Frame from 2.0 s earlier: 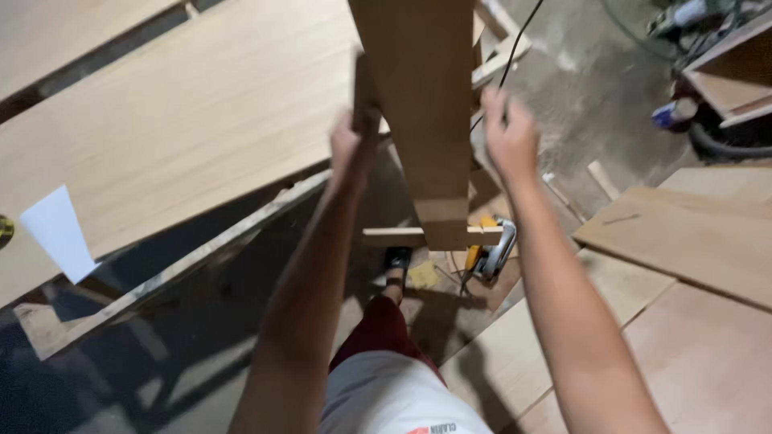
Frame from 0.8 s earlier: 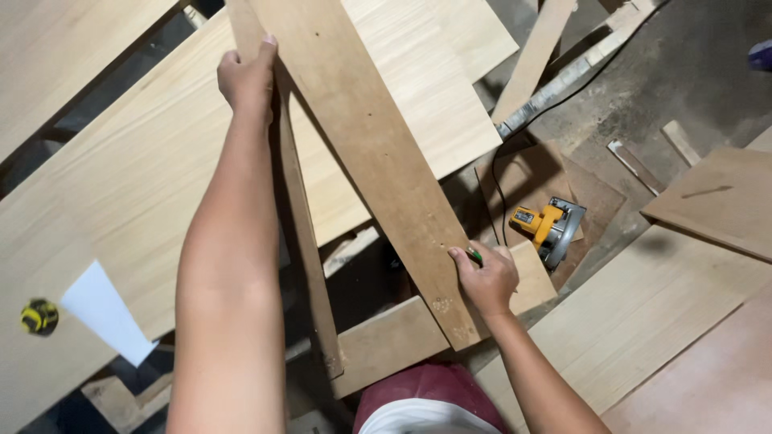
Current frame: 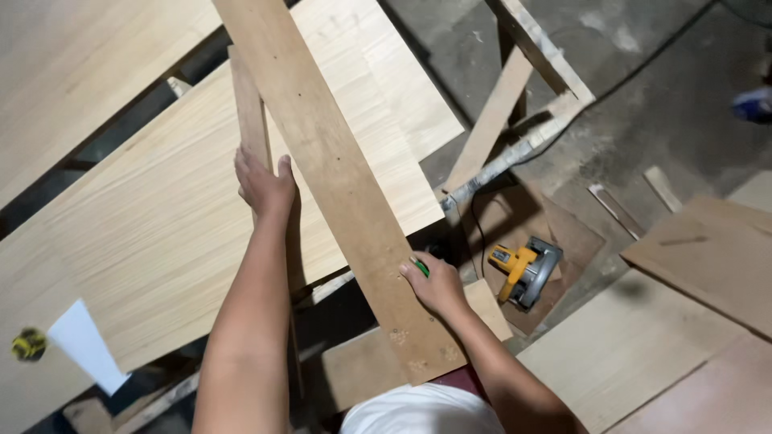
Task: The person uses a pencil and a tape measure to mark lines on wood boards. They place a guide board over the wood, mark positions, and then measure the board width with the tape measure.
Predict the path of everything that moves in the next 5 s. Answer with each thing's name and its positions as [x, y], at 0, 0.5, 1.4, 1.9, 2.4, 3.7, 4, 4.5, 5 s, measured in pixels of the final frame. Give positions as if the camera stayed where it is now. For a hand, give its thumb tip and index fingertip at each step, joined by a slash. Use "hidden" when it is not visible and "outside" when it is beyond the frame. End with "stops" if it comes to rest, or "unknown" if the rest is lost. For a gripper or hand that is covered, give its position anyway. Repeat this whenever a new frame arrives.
wooden T-square guide with diagonal brace: [320, 151] [312, 154] [313, 154] [312, 154] [316, 155] [304, 127] [304, 126] stops
green pencil: [420, 265] [409, 249] [412, 249] [410, 249] [411, 249] [409, 247] stops
left hand: [287, 162]/[242, 150] [276, 166]/[237, 146] [273, 165]/[236, 144] [272, 167]/[235, 145] [274, 169]/[236, 148] [273, 168]/[239, 147] [271, 168]/[238, 148] stops
right hand: [405, 275]/[413, 262] [391, 260]/[396, 255] [392, 262]/[396, 252] [394, 263]/[396, 252] [396, 258]/[398, 250] stops

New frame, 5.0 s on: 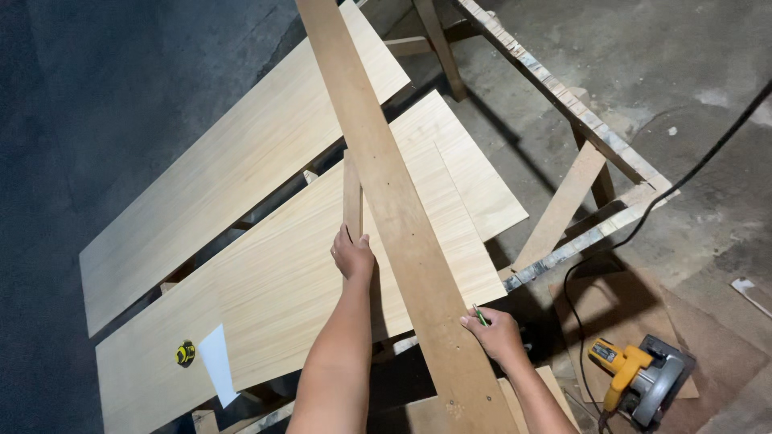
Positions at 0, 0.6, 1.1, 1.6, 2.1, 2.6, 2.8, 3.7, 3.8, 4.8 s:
left hand: [363, 239]/[343, 227] [365, 240]/[345, 228] [364, 240]/[346, 227] [423, 251]/[380, 240] [447, 249]/[389, 235] stops

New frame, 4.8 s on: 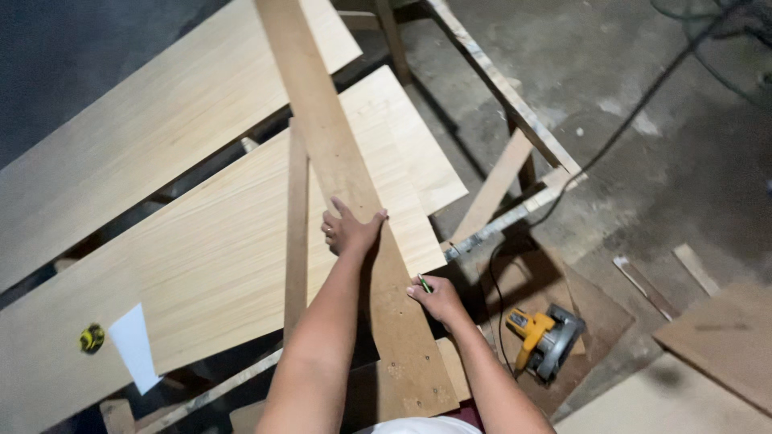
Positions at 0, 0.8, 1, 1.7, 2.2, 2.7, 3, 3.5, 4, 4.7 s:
wooden T-square guide with diagonal brace: [346, 183] [346, 178] [348, 179] [345, 177] [341, 179] [340, 177] [339, 177] [333, 160] [335, 165] [345, 177]
green pencil: [425, 285] [423, 284] [423, 284] [425, 285] [428, 283] [435, 278] [439, 235] [372, 139] [371, 147] [450, 303]
left hand: [387, 218]/[335, 206] [387, 217]/[335, 205] [383, 217]/[336, 204] [379, 220]/[336, 206] [374, 228]/[337, 206] [377, 228]/[338, 205] [376, 230]/[338, 206] stops
right hand: [407, 292]/[409, 284] [406, 293]/[407, 286] [407, 294]/[408, 287] [407, 293]/[409, 284] [412, 296]/[415, 286] [418, 295]/[425, 295] [434, 224]/[430, 244] [368, 143]/[367, 134] [365, 148]/[361, 145] [445, 310]/[439, 301]

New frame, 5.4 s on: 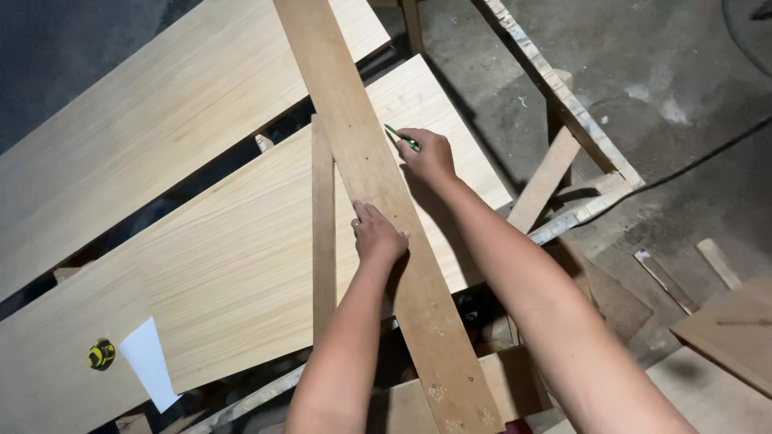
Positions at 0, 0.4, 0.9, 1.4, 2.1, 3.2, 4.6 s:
wooden T-square guide with diagonal brace: [373, 175] [371, 175] [377, 182] [367, 230] [372, 232] [377, 223] [460, 321]
green pencil: [404, 139] [410, 152] [476, 306] [473, 379] [317, 365] [310, 375] [332, 388]
left hand: [406, 241]/[367, 214] [407, 242]/[367, 213] [406, 240]/[364, 211] [405, 344]/[405, 326] [329, 398]/[337, 396] [344, 391]/[316, 405] [350, 420]/[338, 410]
right hand: [396, 144]/[391, 133] [404, 160]/[400, 151] [477, 320]/[467, 310] [470, 372]/[473, 388] [357, 322]/[373, 302] [369, 299]/[407, 255] [453, 404]/[461, 412]

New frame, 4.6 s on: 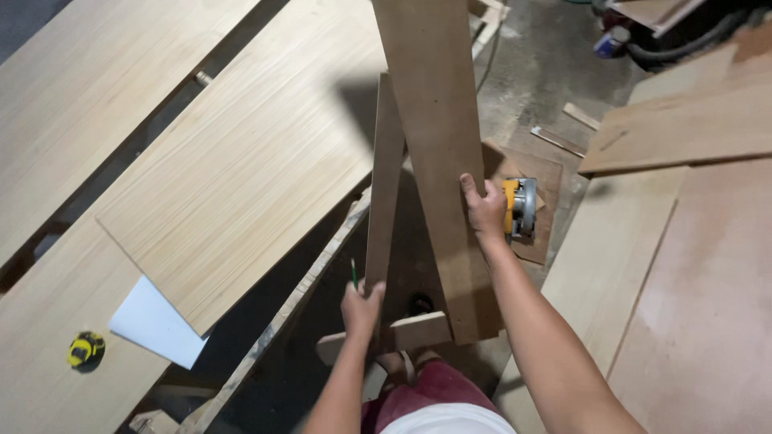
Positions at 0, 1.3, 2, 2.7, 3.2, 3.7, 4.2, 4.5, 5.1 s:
wooden T-square guide with diagonal brace: [437, 121] outside outside outside outside outside outside [645, 256] [645, 256]
green pencil: [355, 275] [520, 215] [552, 221] [556, 212] [607, 205] [621, 203] [625, 210] [629, 190] [554, 176]
left hand: [383, 291]/[368, 296] [537, 242]/[517, 246] [548, 249]/[538, 244] [558, 233]/[543, 237] [612, 227]/[597, 233] [627, 226]/[608, 230] [629, 232]/[610, 233] [647, 206]/[621, 221] [565, 199]/[560, 210]
right hand: [461, 175]/[469, 196] outside outside outside outside outside outside [667, 217]/[646, 225] [555, 173]/[543, 182]

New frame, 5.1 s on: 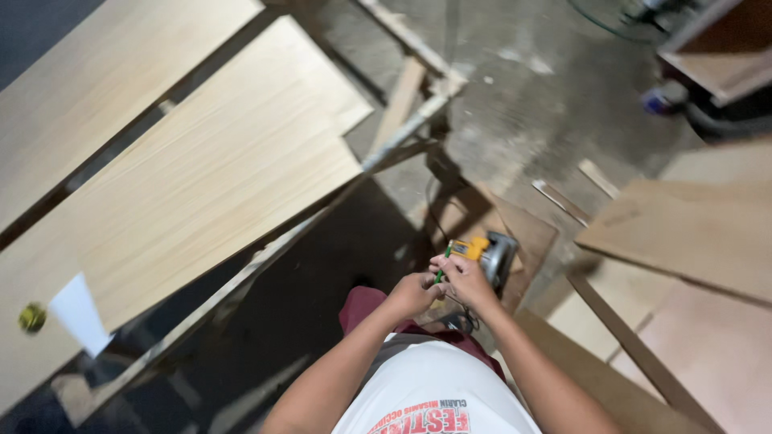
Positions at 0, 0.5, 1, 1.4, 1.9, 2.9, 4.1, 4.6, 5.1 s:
green pencil: [443, 265] [364, 195] [321, 186] [287, 189] [295, 176] [306, 194] [306, 200] stops
left hand: [446, 293]/[442, 301] [326, 257]/[328, 258] [257, 254]/[242, 224] [269, 237]/[250, 214] [267, 243]/[250, 217] [279, 240]/[275, 243] [266, 237]/[255, 215] stops
right hand: [438, 265]/[430, 269] [360, 204]/[357, 206] [330, 196]/[317, 179] [298, 185]/[282, 181] [304, 183]/[292, 170] [316, 206]/[301, 189] [317, 206]/[302, 190] [322, 212]/[303, 192] [322, 212]/[303, 193]

